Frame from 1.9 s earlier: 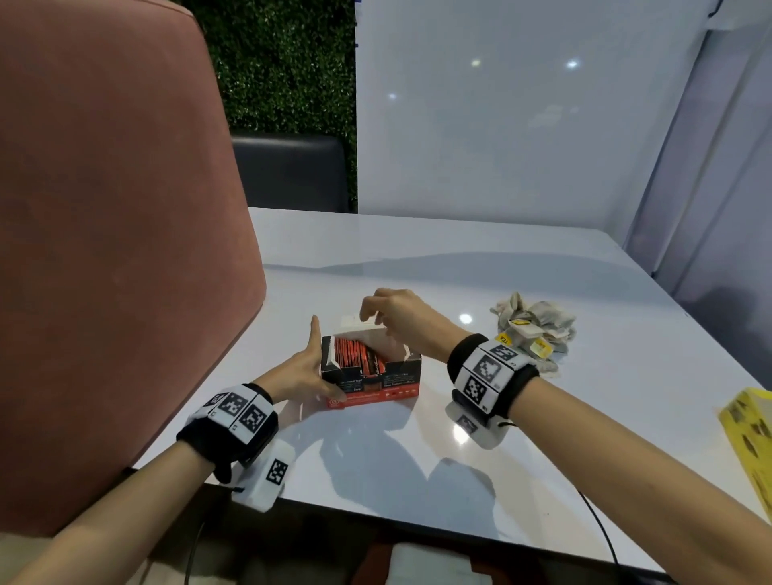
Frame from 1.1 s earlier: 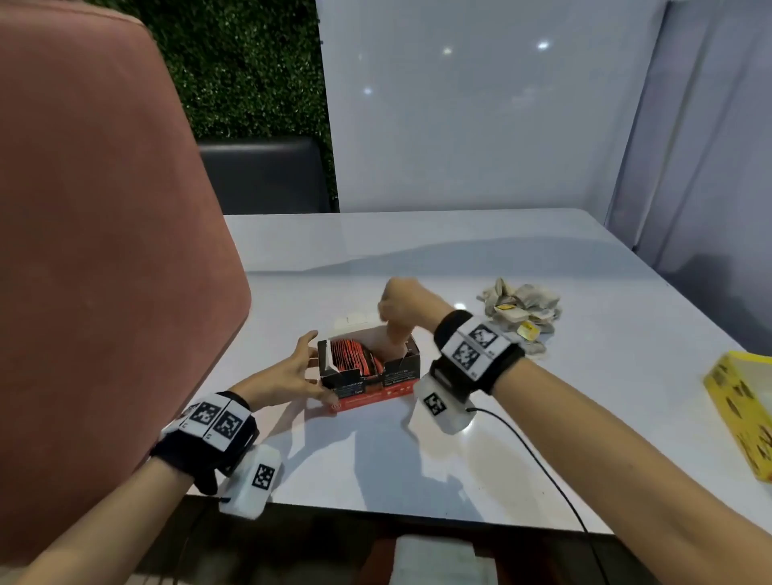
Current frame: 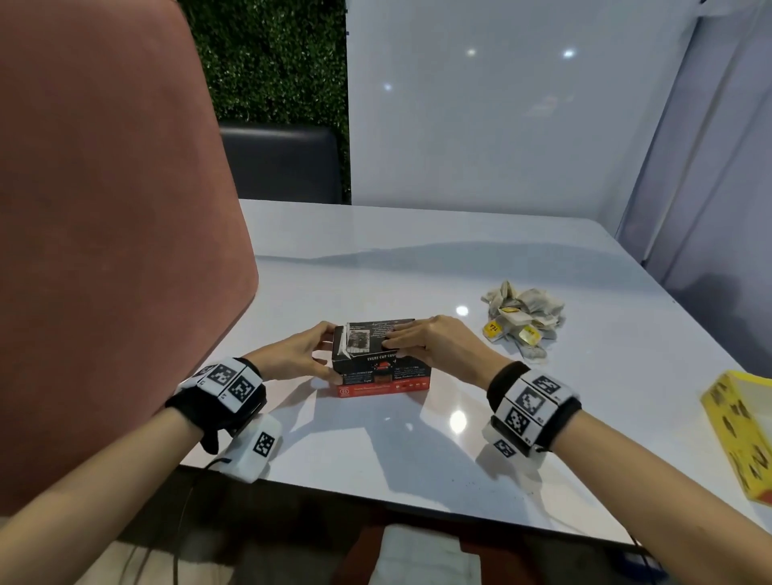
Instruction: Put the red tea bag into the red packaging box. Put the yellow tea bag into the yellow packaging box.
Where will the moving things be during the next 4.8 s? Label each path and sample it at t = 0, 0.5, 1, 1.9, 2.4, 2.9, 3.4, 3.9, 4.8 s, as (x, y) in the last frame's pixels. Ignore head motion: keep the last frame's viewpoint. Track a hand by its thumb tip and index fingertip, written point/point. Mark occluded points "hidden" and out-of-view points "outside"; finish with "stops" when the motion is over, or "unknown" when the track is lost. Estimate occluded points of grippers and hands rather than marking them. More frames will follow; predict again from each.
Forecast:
red and black tea box: (380, 361) (380, 359) (374, 342) (385, 276) stops
yellow tea box: (744, 431) (744, 431) (744, 431) (605, 410) (393, 364) (377, 364) (373, 365) (366, 368) (366, 368)
loose pile of yellow-tagged tea bags: (522, 317) (522, 317) (522, 317) (522, 317) (522, 317) (515, 314) (495, 366) (498, 423) (509, 426)
left hand: (345, 382)/(347, 341) (351, 381)/(346, 310) (348, 337)/(375, 315) (364, 272)/(386, 256) (392, 392)/(410, 379) (360, 386)/(374, 387) (348, 378)/(352, 390) (397, 376)/(419, 348) (484, 421)/(490, 397)
right hand: (396, 351)/(383, 340) (401, 359)/(386, 349) (568, 373)/(559, 344) (602, 463)/(580, 441) (414, 395)/(398, 391) (513, 341)/(491, 289) (486, 408)/(467, 356) (485, 429)/(462, 352) (520, 391)/(530, 382)

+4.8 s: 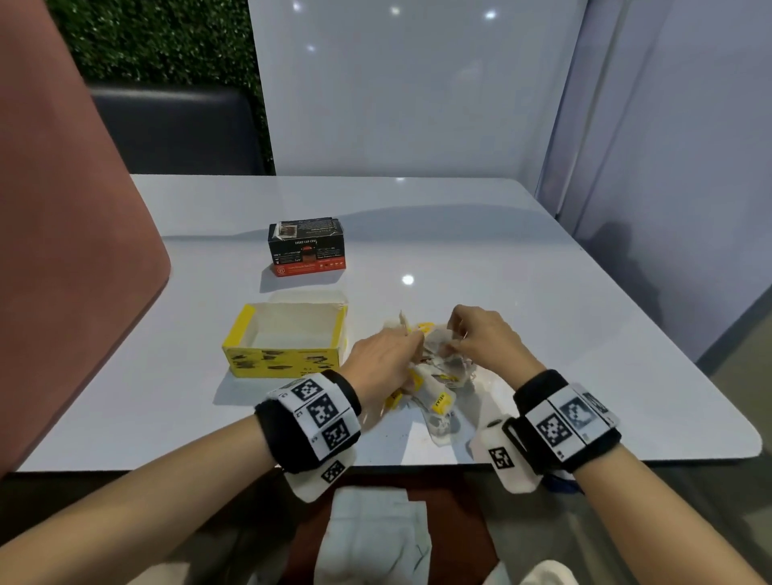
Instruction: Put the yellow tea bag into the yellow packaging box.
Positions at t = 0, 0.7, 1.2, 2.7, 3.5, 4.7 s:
loose pile of yellow-tagged tea bags: (427, 375) (406, 372) stops
stack of yellow-tagged tea bags: hidden (396, 356) (396, 375) (364, 399) (365, 393) (358, 393)
left hand: (413, 376)/(417, 352) (399, 366)/(405, 346) (401, 383)/(386, 358) (376, 381)/(398, 384) (360, 357)/(385, 366) (370, 378)/(386, 376)
right hand: (445, 343)/(453, 333) (435, 342)/(432, 325) (411, 384)/(400, 371) (444, 318)/(433, 318) (407, 349)/(414, 340) (419, 315)/(406, 317)

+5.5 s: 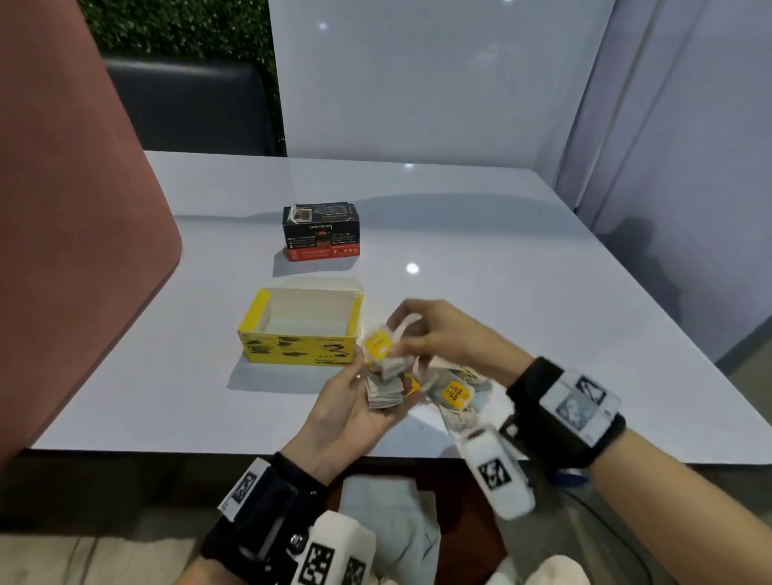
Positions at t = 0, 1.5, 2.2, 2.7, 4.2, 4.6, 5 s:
stack of yellow-tagged tea bags: (384, 385) (370, 385) (386, 394) (403, 396) (378, 390) (380, 393) (401, 386)
left hand: (363, 343)/(405, 346) (381, 374)/(394, 364) (375, 357)/(412, 371) (400, 357)/(427, 361) (390, 371)/(406, 374) (383, 360)/(403, 367) (370, 341)/(426, 347)
right hand: (389, 350)/(392, 335) (453, 343)/(452, 348) (460, 380)/(469, 372) (415, 362)/(405, 332) (435, 333)/(432, 324) (432, 305)/(435, 305) (400, 381)/(398, 343)

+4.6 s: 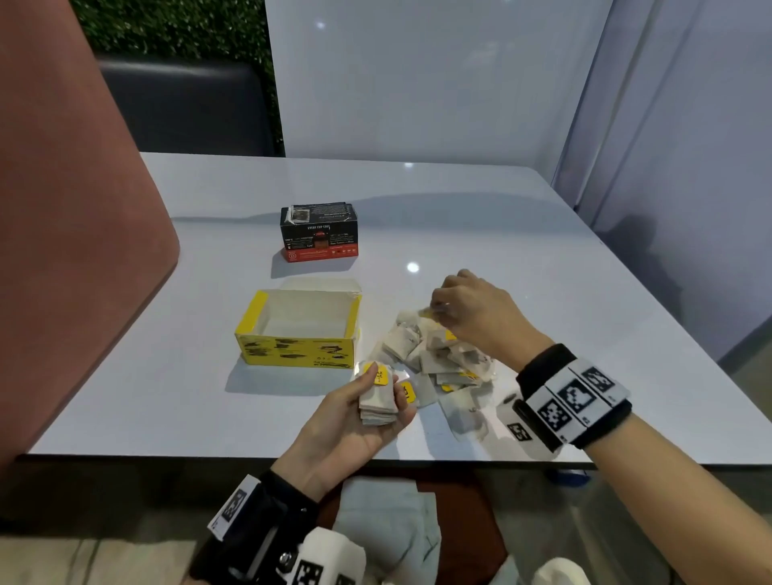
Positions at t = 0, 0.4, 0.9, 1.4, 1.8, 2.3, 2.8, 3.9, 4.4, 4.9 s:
stack of yellow-tagged tea bags: (378, 396) (401, 388) (395, 389) (390, 394) (347, 381) (284, 305) (259, 325) (260, 333) (268, 336) (276, 340)
left hand: (381, 362)/(402, 369) (367, 342)/(424, 348) (385, 350)/(425, 353) (410, 415)/(356, 323) (373, 398)/(307, 311) (276, 327)/(279, 314) (249, 316)/(219, 263) (234, 324)/(212, 285) (287, 301)/(258, 247) (391, 329)/(428, 344)
right hand: (430, 306)/(434, 306) (398, 383)/(396, 345) (387, 371)/(396, 338) (387, 428)/(354, 343) (356, 402)/(332, 373) (289, 306)/(280, 300) (277, 324)/(259, 333) (302, 330)/(280, 306) (440, 349)/(439, 334) (411, 348)/(394, 348)

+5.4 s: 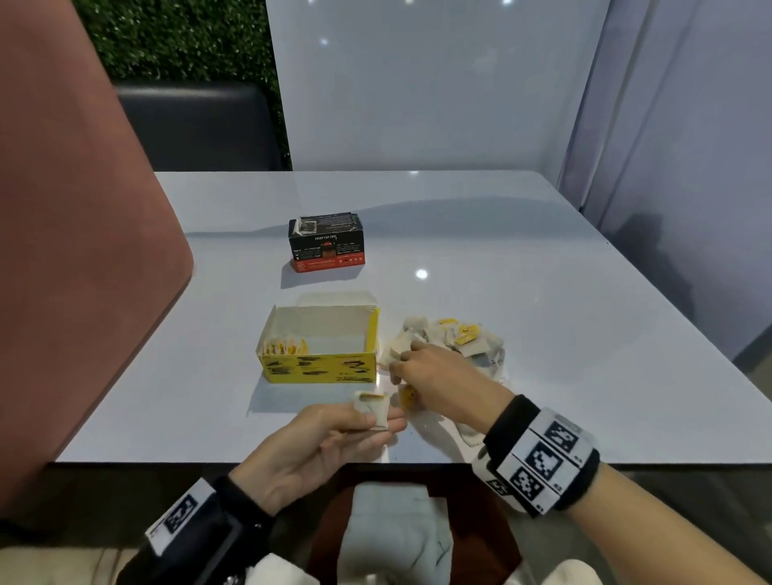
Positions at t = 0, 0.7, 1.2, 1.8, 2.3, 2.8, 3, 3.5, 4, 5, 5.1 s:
stack of yellow-tagged tea bags: (373, 409) (403, 417) (385, 411) (399, 409) (424, 424) (416, 426) (401, 423) (396, 412) (421, 427) (411, 419) (408, 416)
left hand: (380, 421)/(398, 408) (400, 427)/(429, 420) (394, 415)/(416, 423) (403, 416)/(421, 407) (408, 447)/(452, 427) (419, 436)/(444, 440) (405, 432)/(427, 438) (393, 413)/(418, 413) (424, 419)/(449, 422) (410, 423)/(437, 420) (408, 416)/(433, 413)
right hand: (410, 380)/(391, 371) (398, 405)/(401, 393) (452, 375)/(456, 378) (488, 491)/(468, 473) (420, 401)/(406, 380) (417, 398)/(407, 381) (462, 328)/(450, 320) (476, 338)/(467, 334) (453, 385)/(430, 405) (429, 364)/(437, 348) (416, 397)/(427, 385)

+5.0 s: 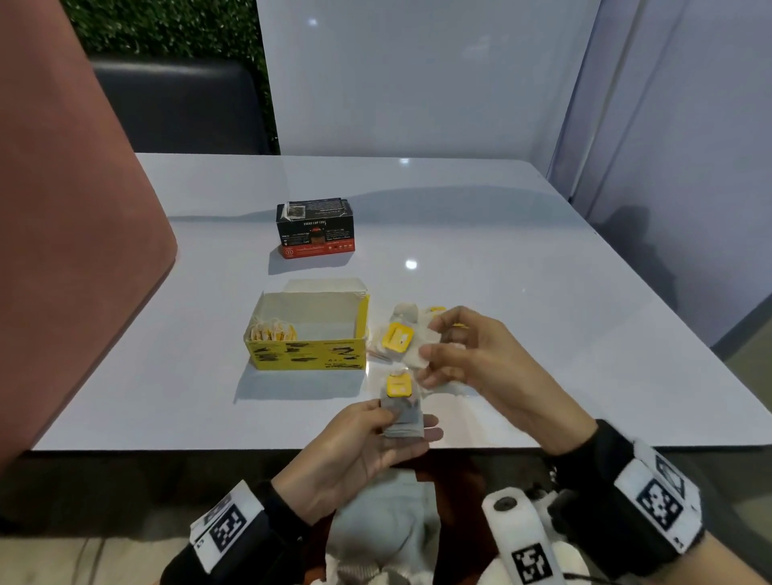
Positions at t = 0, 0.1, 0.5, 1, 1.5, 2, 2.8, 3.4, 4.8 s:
stack of yellow-tagged tea bags: (401, 405) (398, 402) (402, 404) (394, 396) (388, 399) (318, 282) (302, 332) (307, 333) (307, 338)
left hand: (400, 409)/(427, 406) (398, 402)/(423, 399) (400, 405)/(421, 395) (404, 430)/(421, 393) (388, 407)/(401, 391) (263, 332)/(224, 267) (268, 356)/(268, 315) (274, 360)/(278, 314) (438, 364)/(451, 351)
right hand: (420, 349)/(428, 334) (407, 383)/(417, 371) (411, 385)/(424, 371) (399, 389)/(415, 374) (386, 392)/(385, 343) (330, 277)/(302, 276) (324, 332)/(302, 316) (328, 330)/(309, 322) (509, 313)/(499, 289)

